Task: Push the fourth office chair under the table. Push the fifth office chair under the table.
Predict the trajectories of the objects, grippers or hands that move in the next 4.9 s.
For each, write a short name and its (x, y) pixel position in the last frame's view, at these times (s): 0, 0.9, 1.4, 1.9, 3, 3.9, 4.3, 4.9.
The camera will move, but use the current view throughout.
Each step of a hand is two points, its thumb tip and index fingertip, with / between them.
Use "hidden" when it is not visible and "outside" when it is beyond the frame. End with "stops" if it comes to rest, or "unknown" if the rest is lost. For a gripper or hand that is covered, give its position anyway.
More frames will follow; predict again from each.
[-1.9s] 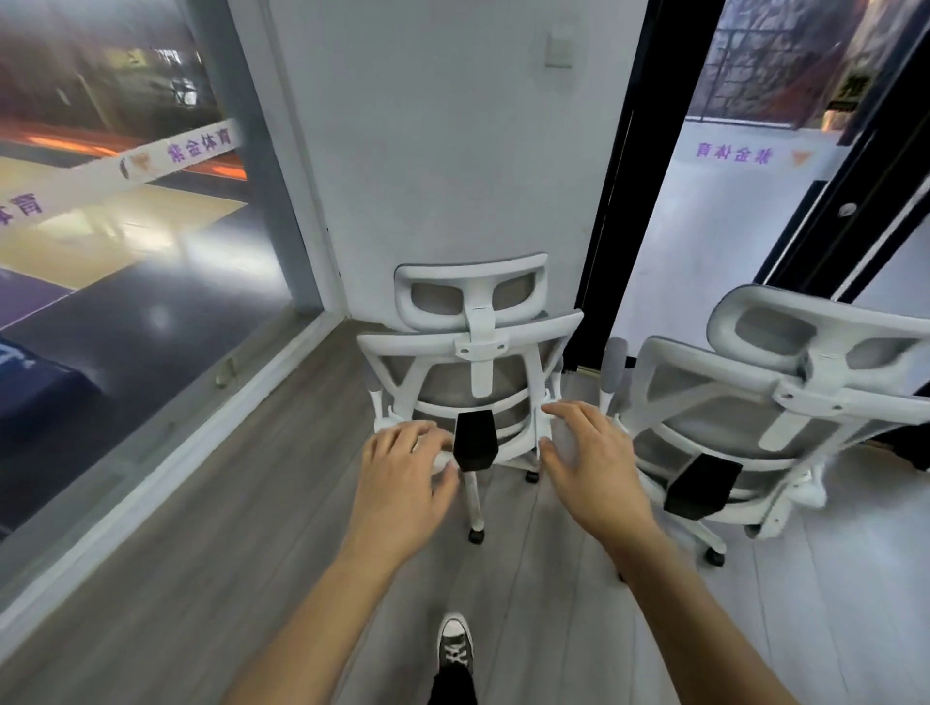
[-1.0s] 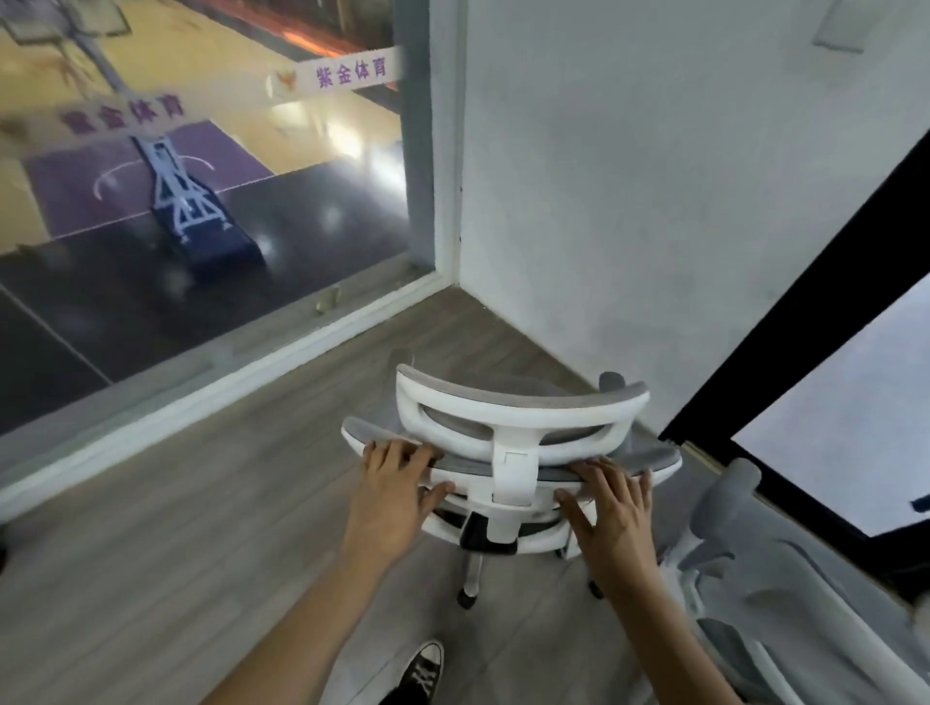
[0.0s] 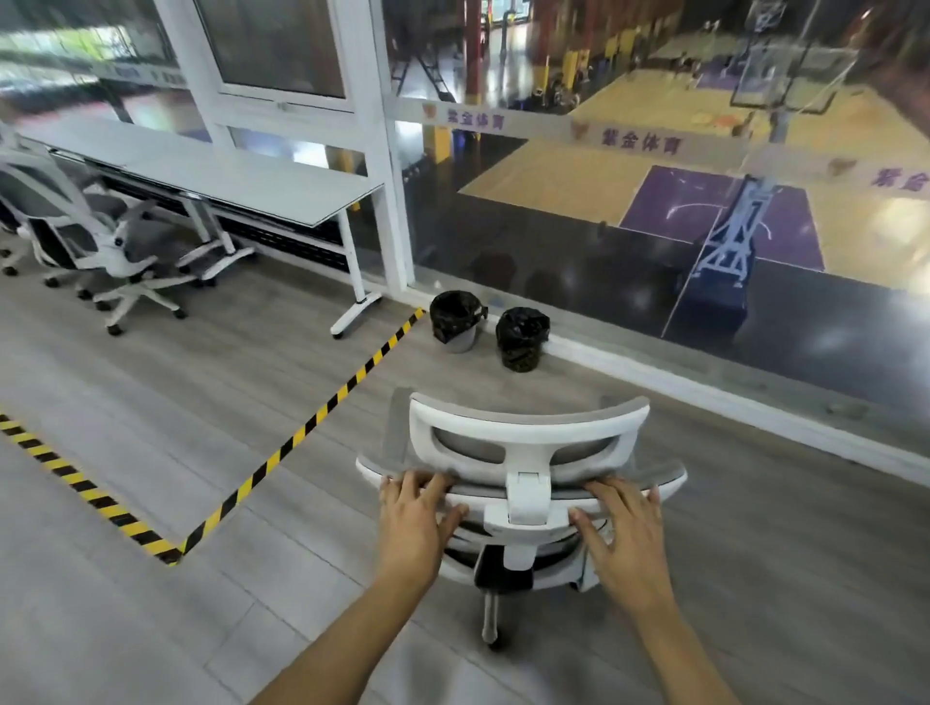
white office chair with gray mesh: (520, 497) (157, 313) (80, 251) (69, 204) (42, 174) (260, 304) stops
left hand: (462, 503)/(453, 482) (119, 332)/(112, 328) (53, 266)/(48, 267) (39, 206)/(41, 211) (30, 191)/(34, 173) (34, 203)/(56, 198) (32, 263)/(50, 259) (87, 375)/(101, 380)
right hand: (577, 509)/(581, 486) (200, 304)/(209, 298) (126, 252)/(131, 246) (97, 205)/(110, 205) (70, 183)/(80, 170) (48, 215)/(63, 208) (29, 280)/(44, 276) (34, 429)/(49, 434)

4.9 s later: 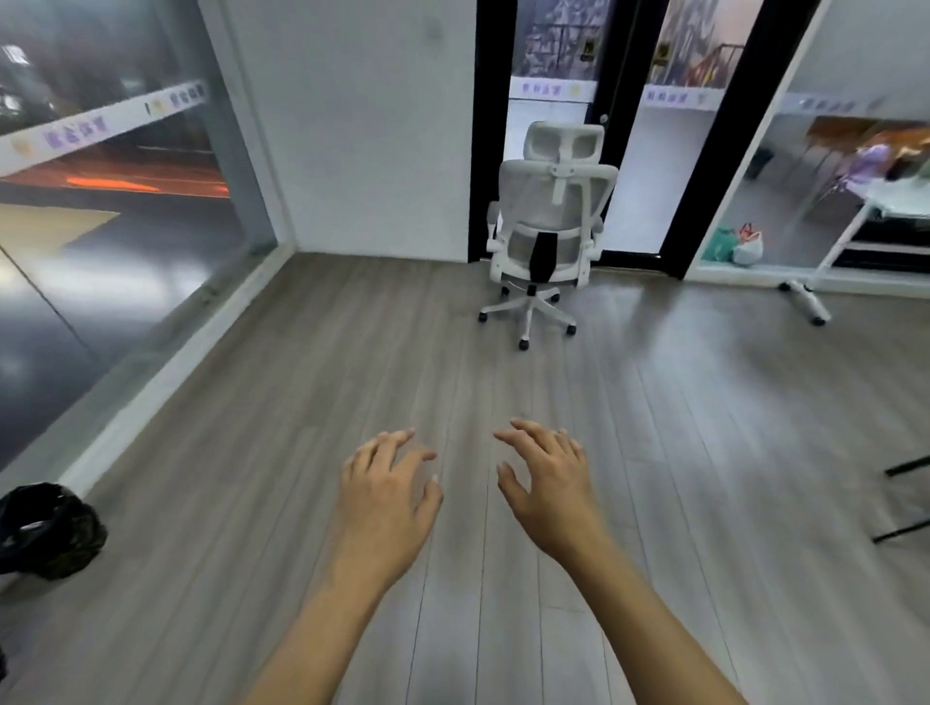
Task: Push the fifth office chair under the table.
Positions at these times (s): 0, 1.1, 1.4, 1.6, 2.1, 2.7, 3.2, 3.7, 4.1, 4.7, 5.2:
white office chair with gray mesh: (548, 221) (548, 221) (548, 221) (548, 221) (547, 214) (546, 220) (509, 230) (465, 266) (438, 322) (343, 473) outside
left hand: (437, 471)/(436, 451) (555, 187)/(554, 186) (558, 166)/(558, 163) (559, 158)/(560, 152) (550, 163)/(540, 162) (548, 174)/(542, 173) (525, 194)/(519, 192) (495, 241)/(486, 235) (471, 300)/(460, 297) (383, 472)/(368, 486) outside
right hand: (505, 455)/(502, 424) (586, 186)/(583, 180) (593, 160)/(592, 155) (598, 154)/(597, 149) (590, 169)/(594, 163) (588, 174)/(585, 170) (545, 178)/(538, 178) (492, 212)/(478, 211) (454, 263)/(434, 263) (335, 400)/(307, 403) (152, 671)/(108, 676)

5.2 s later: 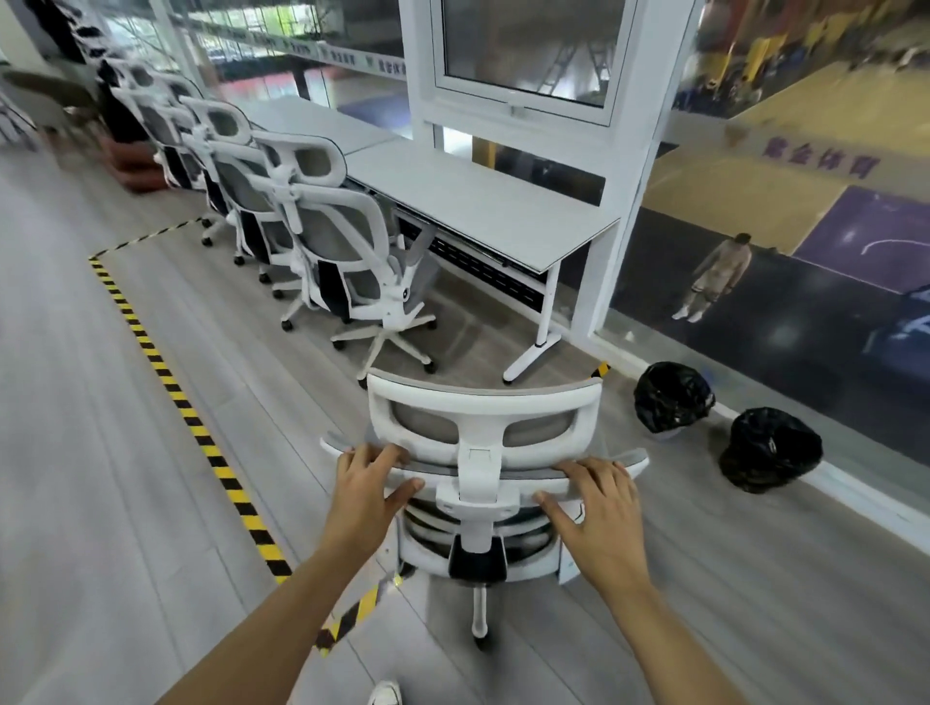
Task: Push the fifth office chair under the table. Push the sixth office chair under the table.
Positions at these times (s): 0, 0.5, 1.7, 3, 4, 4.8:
white office chair with gray mesh: (482, 491) (411, 340) (345, 240) hidden hidden hidden
left hand: (414, 474)/(404, 457) (369, 324)/(367, 316) (254, 248)/(263, 237) (71, 175)/(71, 168) (53, 110)/(54, 106) (71, 93)/(74, 90)
right hand: (540, 491)/(555, 467) (457, 350)/(469, 338) (309, 246)/(315, 235) (99, 164)/(96, 154) (79, 107)/(79, 98) (95, 86)/(101, 82)

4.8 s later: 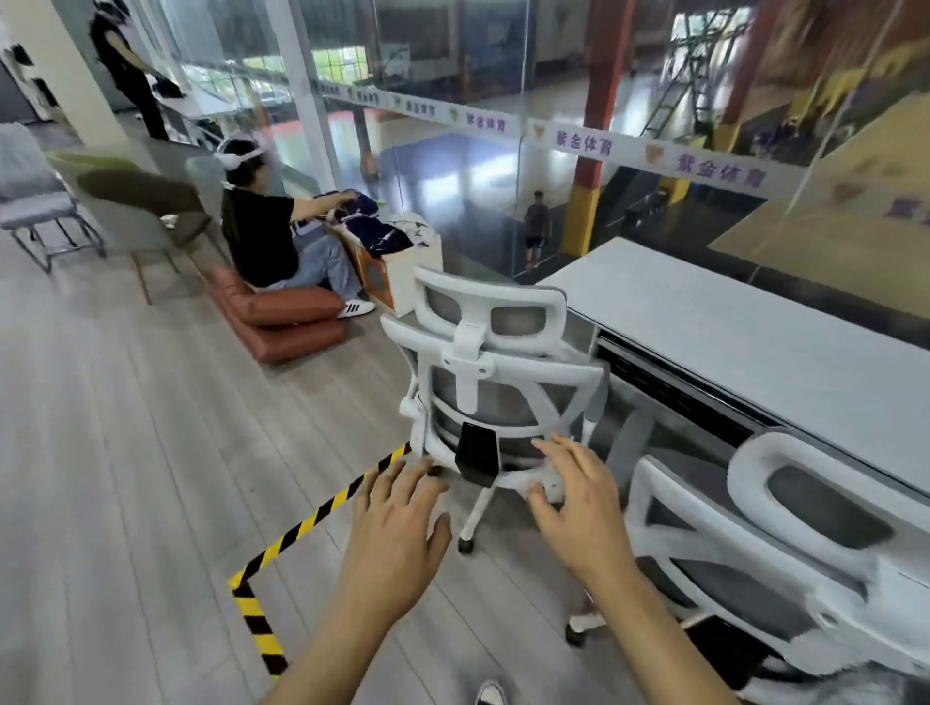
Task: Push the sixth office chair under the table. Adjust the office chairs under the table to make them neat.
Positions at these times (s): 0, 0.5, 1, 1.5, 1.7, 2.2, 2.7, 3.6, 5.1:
white office chair with gray mesh: (491, 395) (490, 390) (495, 386) (474, 354) (472, 345) (466, 336) (458, 331) (441, 317) (544, 334)
left hand: (440, 509)/(442, 485) (424, 361)/(426, 344) (415, 321)/(418, 320) (418, 296)/(418, 291) (418, 289)/(421, 283) (417, 286)/(422, 279) (416, 284)/(421, 279) (407, 302)/(412, 288) (733, 569)/(740, 529)
right hand: (534, 475)/(534, 437) (527, 358)/(540, 345) (498, 339)/(518, 351) (468, 325)/(496, 332) (467, 319)/(494, 327) (466, 319)/(493, 325) (461, 318)/(492, 331) (456, 321)/(487, 325) outside

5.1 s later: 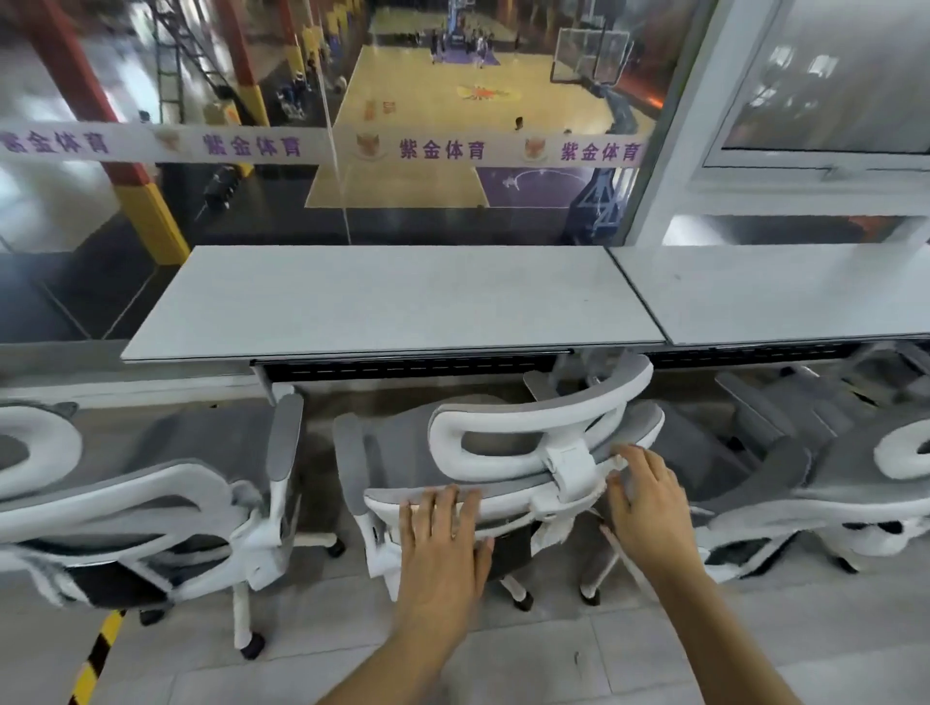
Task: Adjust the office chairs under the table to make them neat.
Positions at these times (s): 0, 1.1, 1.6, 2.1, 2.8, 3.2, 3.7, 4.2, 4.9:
white office chair with gray mesh: (509, 480) (470, 464) (470, 474) (469, 470) (451, 466) (413, 489) stops
white office chair with gray mesh: (806, 487) (806, 487) (806, 487) (806, 487) (806, 487) (806, 487) outside (900, 447) outside
left hand: (485, 542)/(470, 500) (402, 468)/(385, 455) (402, 472)/(387, 459) (397, 476)/(385, 457) (525, 487)/(520, 472) (867, 573)/(844, 547) outside/(915, 495) (928, 481)/(897, 480) outside/(920, 477)
right hand: (617, 480)/(615, 452) (536, 466)/(552, 442) (538, 465)/(554, 441) (538, 465)/(555, 438) (632, 485)/(638, 451) outside outside outside outside

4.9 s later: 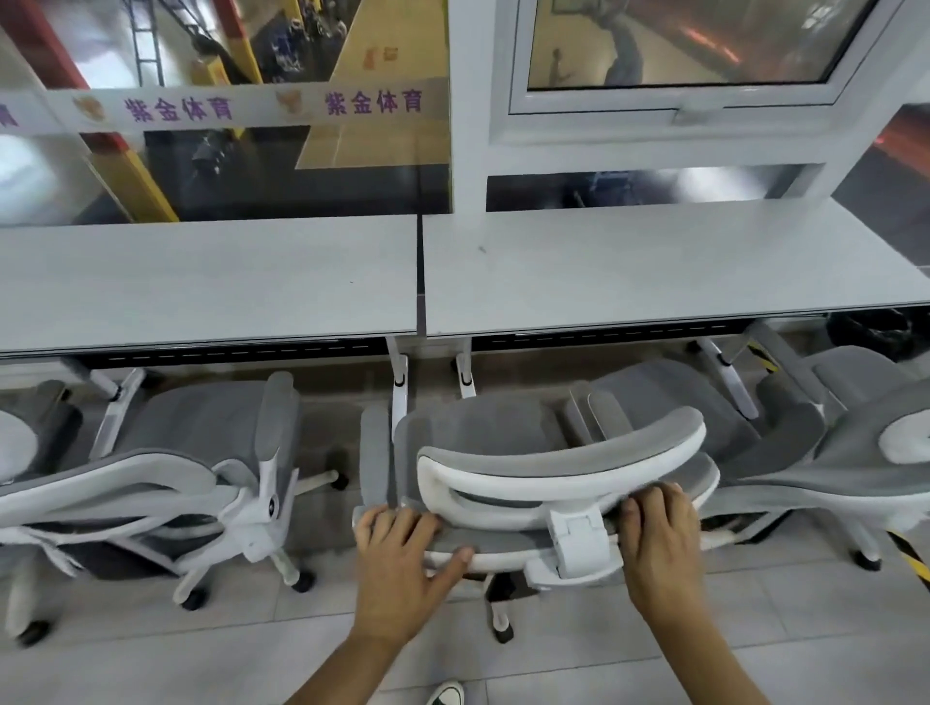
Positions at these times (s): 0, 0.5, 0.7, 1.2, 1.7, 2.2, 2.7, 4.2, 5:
white office chair with gray mesh: (799, 458) (799, 458) (799, 458) (799, 458) (799, 458) (854, 462) (848, 427) outside outside
white office chair with gray mesh: (860, 375) (860, 375) (860, 375) (860, 375) (860, 375) (860, 375) (860, 375) outside outside
white office chair with gray mesh: (538, 509) (508, 449) (495, 440) (474, 433) (462, 436) stops
left hand: (462, 538)/(437, 534) (430, 433)/(410, 433) (422, 429)/(406, 430) (433, 444)/(422, 429) (783, 574)/(792, 560) outside/(906, 487) (872, 437)/(840, 431) outside outside
right hand: (633, 501)/(633, 513) (570, 446)/(574, 433) (564, 431)/(566, 419) (615, 436)/(604, 415) outside outside outside outside outside

